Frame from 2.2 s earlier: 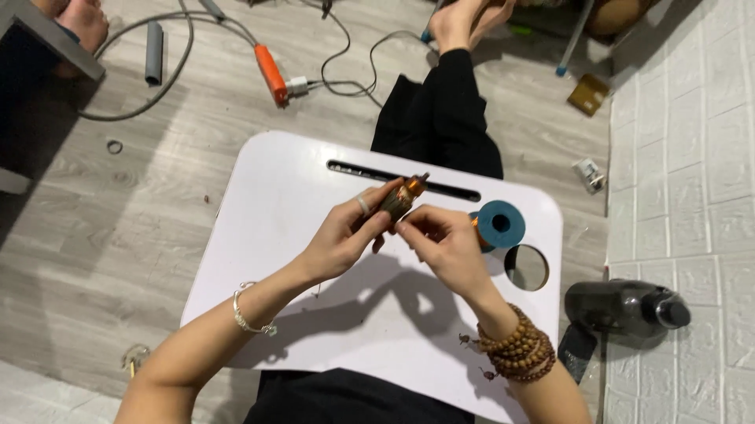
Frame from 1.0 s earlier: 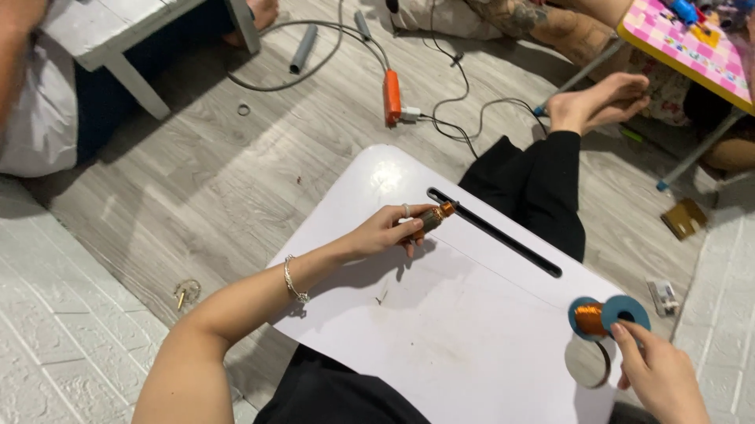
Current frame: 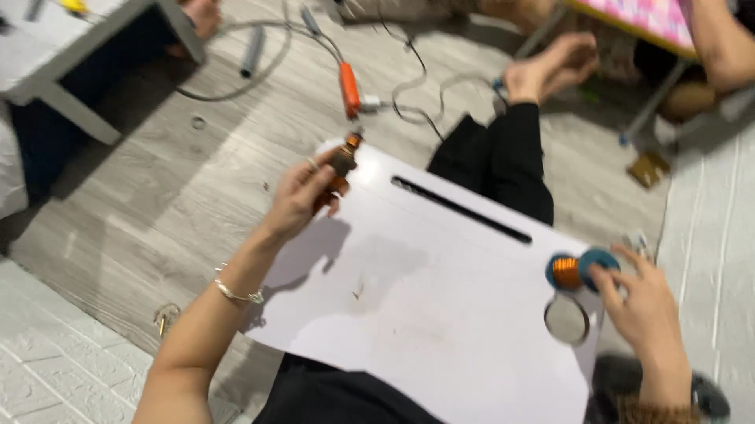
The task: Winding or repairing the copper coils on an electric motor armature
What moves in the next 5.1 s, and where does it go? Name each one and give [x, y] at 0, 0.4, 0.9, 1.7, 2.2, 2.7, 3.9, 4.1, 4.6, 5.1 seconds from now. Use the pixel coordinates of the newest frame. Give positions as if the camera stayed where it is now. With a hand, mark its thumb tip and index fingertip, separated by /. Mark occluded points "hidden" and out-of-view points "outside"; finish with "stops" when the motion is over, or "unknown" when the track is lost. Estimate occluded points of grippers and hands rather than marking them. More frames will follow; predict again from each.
motor armature with copper windings: [340, 165] [314, 155] [495, 179] [549, 208] [544, 213] [572, 215] [557, 209] [566, 209] [554, 210] [556, 213]
blue spool of copper wire: [583, 271] [589, 255] [636, 246] stops
thin copper wire strand: hidden hidden [502, 249] [521, 249] [518, 257] hidden hidden hidden hidden hidden
left hand: [331, 172]/[348, 150] [305, 161]/[318, 134] [467, 198]/[505, 148] [516, 231]/[579, 180] [507, 244]/[562, 190] [531, 228]/[574, 181] [526, 233]/[568, 193] [530, 219]/[574, 174] [513, 232]/[563, 194] [506, 243]/[577, 183]
right hand: [593, 271]/[595, 283] [581, 265]/[610, 260] [516, 271]/[544, 237] [531, 244]/[549, 227] [532, 252]/[552, 233] [546, 242]/[561, 226] [538, 251]/[560, 226] [540, 244]/[560, 232] [529, 244]/[555, 230] [535, 252]/[558, 238]

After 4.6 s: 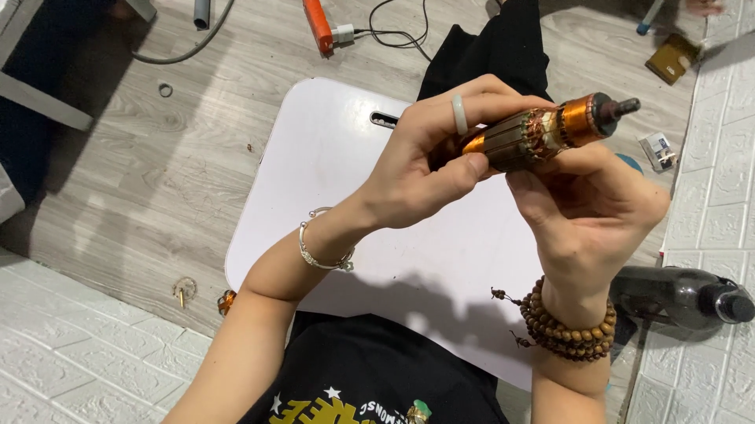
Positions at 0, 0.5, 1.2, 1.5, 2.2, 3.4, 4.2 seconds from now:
motor armature with copper windings: [531, 137] [536, 140] [535, 107] [528, 114] [531, 125] [515, 131] [540, 118]
left hand: [486, 170]/[541, 114] [483, 185]/[557, 98] [490, 131]/[542, 63] [489, 138]/[539, 77] [487, 168]/[553, 93] [481, 176]/[541, 100] [504, 141]/[542, 83]
right hand: [513, 182]/[541, 161] [519, 189]/[546, 169] [528, 145]/[542, 140] [518, 157]/[531, 142] [518, 170]/[538, 156] [514, 174]/[527, 159] [524, 158]/[539, 140]

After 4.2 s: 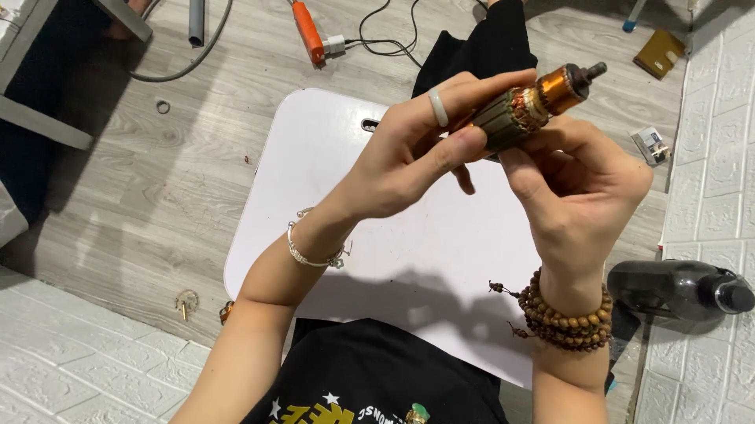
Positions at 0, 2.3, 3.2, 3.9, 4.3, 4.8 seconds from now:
motor armature with copper windings: [519, 113] hidden hidden [614, 154] [631, 155] [576, 116]
right hand: [510, 154]/[523, 135] [445, 210]/[443, 194] [417, 155]/[432, 139] [231, 395]/[183, 389] [224, 399]/[197, 402] [352, 386]/[339, 380]

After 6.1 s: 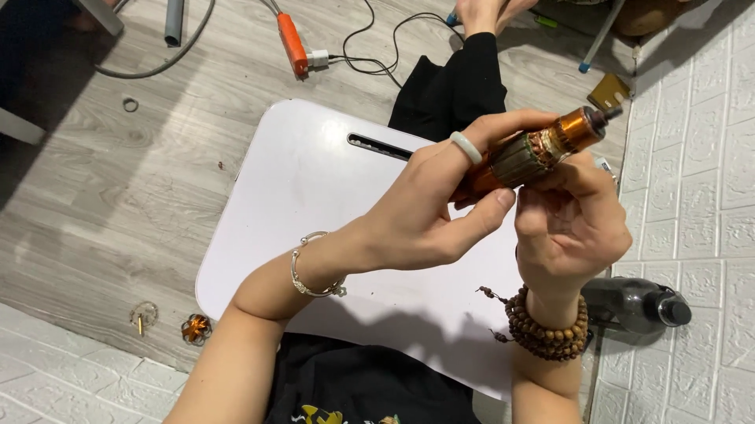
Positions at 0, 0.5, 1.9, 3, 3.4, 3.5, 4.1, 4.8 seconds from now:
motor armature with copper windings: [531, 155] [516, 158] [520, 151] [527, 161] [530, 159] [533, 160] [524, 179] [520, 161]
thin copper wire strand: [510, 185] [524, 183] [545, 170] [511, 197] [516, 193] [520, 194] [525, 191] [532, 187]
left hand: [498, 196]/[545, 116] [483, 182]/[536, 116] [481, 192]/[545, 102] [476, 201]/[551, 114] [488, 199]/[549, 111] [496, 197]/[554, 110] [481, 206]/[558, 143] [492, 203]/[545, 105]
right hand: [533, 193]/[547, 171] [527, 188]/[542, 177] [550, 171]/[565, 159] [514, 197]/[534, 175] [527, 196]/[538, 184] [531, 197]/[542, 186] [538, 194]/[558, 176] [536, 194]/[552, 187]

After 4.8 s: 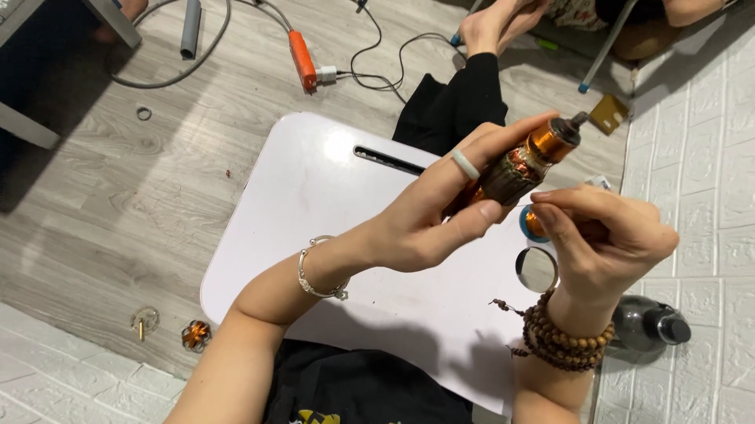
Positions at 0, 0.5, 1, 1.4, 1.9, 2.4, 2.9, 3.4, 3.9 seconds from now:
thin copper wire strand: [530, 198] [533, 191] [529, 191] [524, 193] [518, 197] [512, 200] [520, 204] [513, 204] hidden
left hand: [492, 211]/[543, 120] [473, 208]/[540, 119] [475, 204]/[533, 115] [482, 213]/[535, 131] [489, 213]/[545, 134] [492, 206]/[542, 127] [492, 206]/[544, 120] [480, 204]/[542, 123] [484, 220]/[552, 140]
right hand: [533, 205]/[549, 199] [538, 195]/[554, 186] [546, 189]/[562, 179] [516, 223]/[531, 178] [505, 211]/[526, 184] [516, 207]/[528, 186] [538, 211]/[542, 199] [525, 214]/[535, 203] [520, 219]/[528, 201]

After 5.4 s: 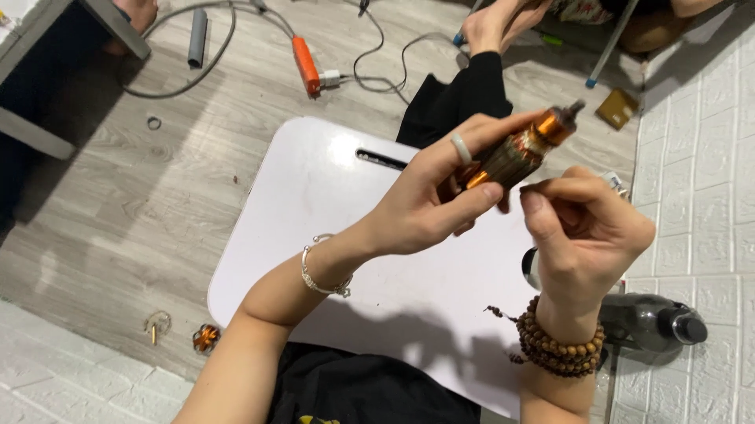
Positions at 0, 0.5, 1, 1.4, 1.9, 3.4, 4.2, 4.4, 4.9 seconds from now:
motor armature with copper windings: [514, 158] [510, 152] [497, 144] [496, 139] [485, 131] [489, 171] [496, 167] [496, 173] [501, 172]
thin copper wire strand: [520, 190] [527, 182] [540, 174] [549, 169] [549, 164] [554, 159] [537, 167] [538, 176] [537, 182]
left hand: [497, 196]/[532, 116] [508, 197]/[531, 105] [505, 199]/[515, 84] [498, 196]/[503, 69] [484, 186]/[498, 70] [484, 216]/[525, 123] [465, 196]/[514, 134] [464, 209]/[521, 141] [482, 226]/[523, 143]
right hand: [529, 197]/[538, 196] [540, 188]/[545, 186] [564, 179]/[572, 180] [580, 169]/[589, 174] [584, 166]/[600, 172] [559, 160]/[575, 164] [545, 169]/[557, 174] [543, 174]/[557, 179] [540, 181]/[556, 188]

